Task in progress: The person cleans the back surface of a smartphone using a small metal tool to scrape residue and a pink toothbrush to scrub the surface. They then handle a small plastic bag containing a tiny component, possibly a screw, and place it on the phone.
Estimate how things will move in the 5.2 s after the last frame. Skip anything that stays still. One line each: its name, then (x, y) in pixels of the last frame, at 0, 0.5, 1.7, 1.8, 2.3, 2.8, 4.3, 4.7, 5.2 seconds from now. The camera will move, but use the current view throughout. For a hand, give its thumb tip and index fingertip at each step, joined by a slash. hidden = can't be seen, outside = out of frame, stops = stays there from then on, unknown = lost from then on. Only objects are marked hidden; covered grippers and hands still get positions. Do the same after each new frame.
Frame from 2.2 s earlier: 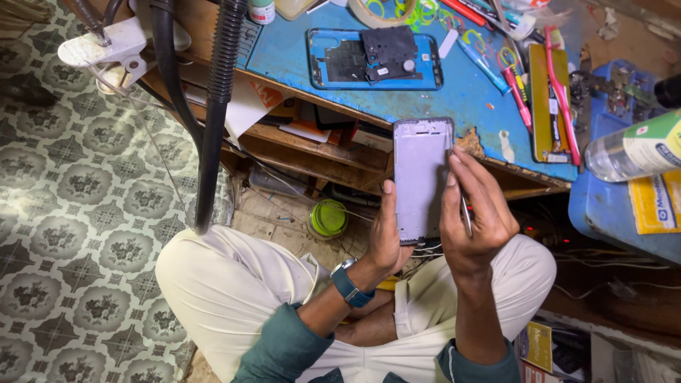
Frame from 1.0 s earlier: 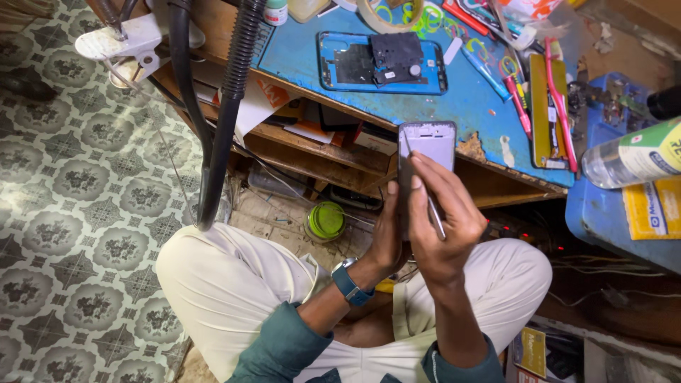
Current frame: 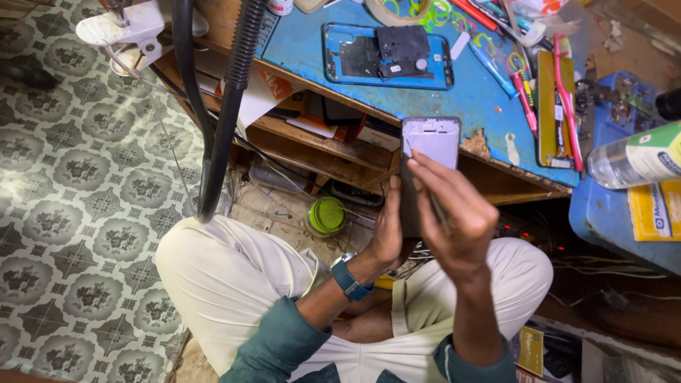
smartphone with pale grey panel: (429, 170) (430, 179) (427, 180) (427, 181) (427, 179) (429, 183) (416, 178) (417, 181) (414, 183)
metal tweezers: (429, 191) (469, 154) (468, 209) (467, 210) (464, 207) (473, 229) (501, 106) stops
pink toothbrush: (566, 101) (566, 101) (566, 101) (566, 101) (566, 101) (566, 101) (526, 144) (475, 157) (471, 149)
left hand: (388, 183)/(423, 171) (391, 178)/(449, 185) (391, 183)/(429, 175) (390, 184)/(429, 174) (393, 185)/(430, 177) (392, 188)/(432, 180) (374, 161)/(438, 176) (341, 160)/(432, 185) (358, 159)/(435, 187)
right hand: (421, 186)/(414, 160) (465, 147)/(459, 132) (465, 194)/(467, 177) (465, 197)/(467, 180) (462, 181)/(465, 159) (469, 218)/(469, 198) (533, 180)/(514, 163) (495, 177)/(472, 153) (495, 169)/(473, 149)

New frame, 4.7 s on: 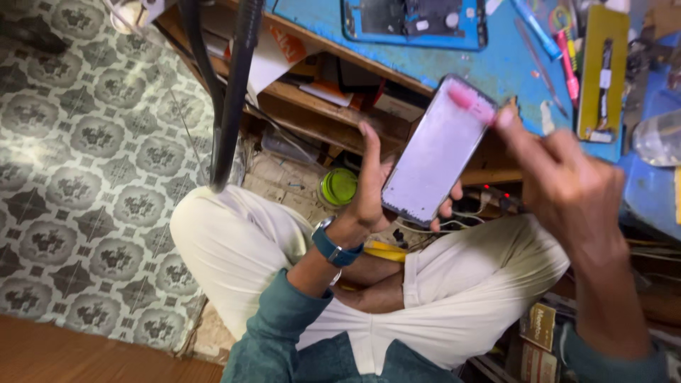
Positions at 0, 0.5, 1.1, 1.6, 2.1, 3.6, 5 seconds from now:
pink toothbrush: (505, 126) (503, 117) (484, 213) (479, 211) (471, 256) (522, 114) (461, 201)
left hand: (357, 127)/(455, 156) (376, 127)/(458, 158) (406, 134)/(464, 146) (409, 144)/(456, 150) (403, 144)/(455, 153) (411, 134)/(465, 146) (399, 142)/(453, 152)
right hand: (526, 149)/(503, 121) (527, 140)/(505, 116) (521, 221)/(486, 209) (508, 221)/(484, 203) (516, 285)/(475, 249) (550, 137)/(521, 99) (499, 242)/(465, 188)

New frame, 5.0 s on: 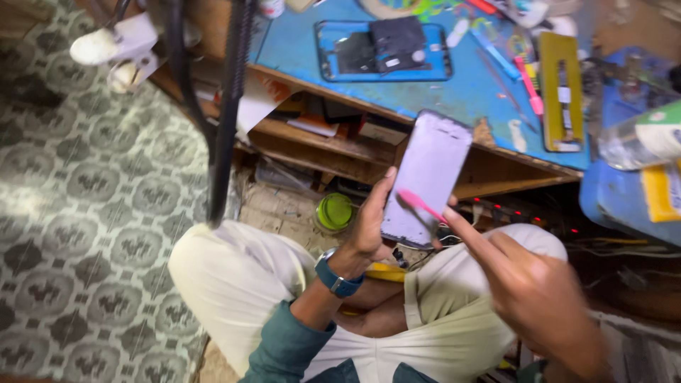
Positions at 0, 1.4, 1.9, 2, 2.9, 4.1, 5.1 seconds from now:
smartphone with pale grey panel: (427, 179) (426, 185) (422, 186) (426, 187) (437, 185) (477, 179) (427, 162)
pink toothbrush: (447, 221) (477, 152) (483, 185) (483, 191) (479, 180) (555, 231) (479, 173)
left hand: (388, 170)/(440, 174) (393, 177)/(442, 181) (389, 178)/(438, 179) (396, 178)/(442, 179) (405, 189)/(459, 188) (480, 213)/(431, 105) (423, 177)/(397, 141)
right hand: (491, 258)/(451, 208) (502, 181)/(473, 147) (490, 215)/(491, 176) (490, 218)/(496, 178) (484, 214)/(494, 167) (544, 248)/(562, 229) (476, 218)/(480, 176)

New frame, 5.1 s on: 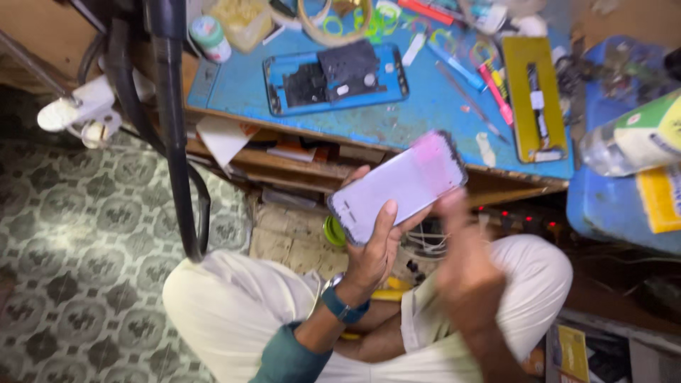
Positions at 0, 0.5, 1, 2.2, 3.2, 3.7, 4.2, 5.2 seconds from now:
smartphone with pale grey panel: (397, 187) (396, 187) (392, 186) (392, 185) (410, 271) (377, 274) (384, 270) (372, 253)
pink toothbrush: (450, 197) (422, 207) (460, 188) (456, 208) (519, 188) (414, 190) (410, 192) (446, 199)
left hand: (392, 205)/(366, 167) (391, 203)/(366, 166) (389, 201)/(362, 166) (387, 200)/(360, 164) (365, 237)/(368, 199) (363, 244)/(369, 234) (371, 244)/(369, 235) (341, 222)/(347, 211)
right hand: (454, 244)/(447, 202) (456, 242)/(447, 198) (480, 243)/(473, 194) (485, 235)/(481, 194) (449, 230)/(442, 212) (390, 237)/(387, 227) (388, 235)/(386, 224) (452, 212)/(449, 199)

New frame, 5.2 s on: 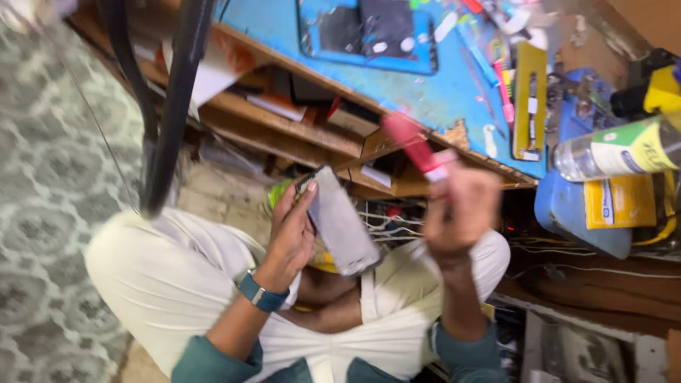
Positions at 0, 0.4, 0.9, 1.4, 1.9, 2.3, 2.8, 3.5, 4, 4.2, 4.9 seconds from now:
smartphone with pale grey panel: (339, 221) (330, 226) (330, 230) (332, 230) (331, 231) (332, 230) (331, 231) (334, 228) (323, 250) (254, 294) (217, 326)
pink toothbrush: (431, 165) (466, 62) (458, 78) stops
clear plastic bag: hidden hidden hidden hidden hidden hidden hidden hidden (545, 9) (412, 158) (288, 276)
left hand: (310, 187)/(315, 178) (325, 196)/(327, 189) (327, 200)/(329, 191) (328, 200)/(329, 190) (329, 201)/(329, 192) (328, 199)/(329, 191) (328, 201)/(328, 191) (327, 199)/(328, 188) (317, 218)/(312, 200) (239, 270)/(204, 231) (200, 313)/(145, 320)
right hand: (442, 174)/(445, 160) (474, 93)/(479, 74) outside (478, 21)/outside outside (490, 22)/(474, 15) (466, 56)/(470, 36) (508, 30)/(516, 14) (627, 5)/outside (480, 134)/(470, 131) (294, 275)/(294, 242)

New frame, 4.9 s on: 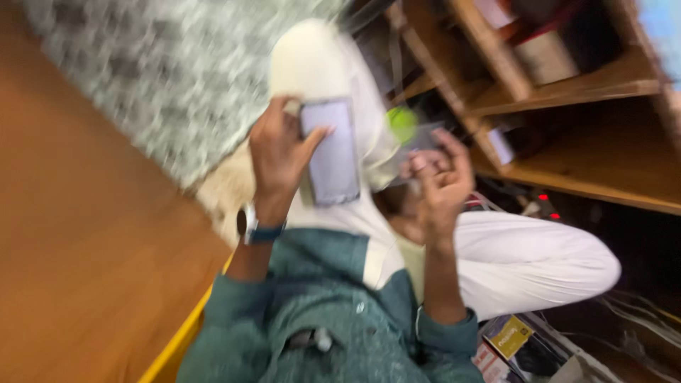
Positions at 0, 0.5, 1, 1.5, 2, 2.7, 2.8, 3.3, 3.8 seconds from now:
smartphone with pale grey panel: (331, 151) (347, 122) stops
clear plastic bag: (410, 157) (446, 175) (430, 176) (438, 189) (462, 167) (486, 161) (483, 162) (467, 158) (460, 160)
left hand: (329, 130)/(297, 98) (410, 166)/(416, 148) (415, 167)/(420, 160) (424, 166)/(431, 151) (441, 153)/(444, 136) (467, 145)/(471, 134) (465, 139)/(465, 133) (468, 119)/(472, 125) (462, 124)/(459, 130)
right hand: (417, 159)/(437, 132) (478, 169)/(487, 163) outside outside outside (508, 180)/(510, 173) (503, 181)/(505, 173) (471, 183)/(471, 170) (471, 192)/(473, 178)

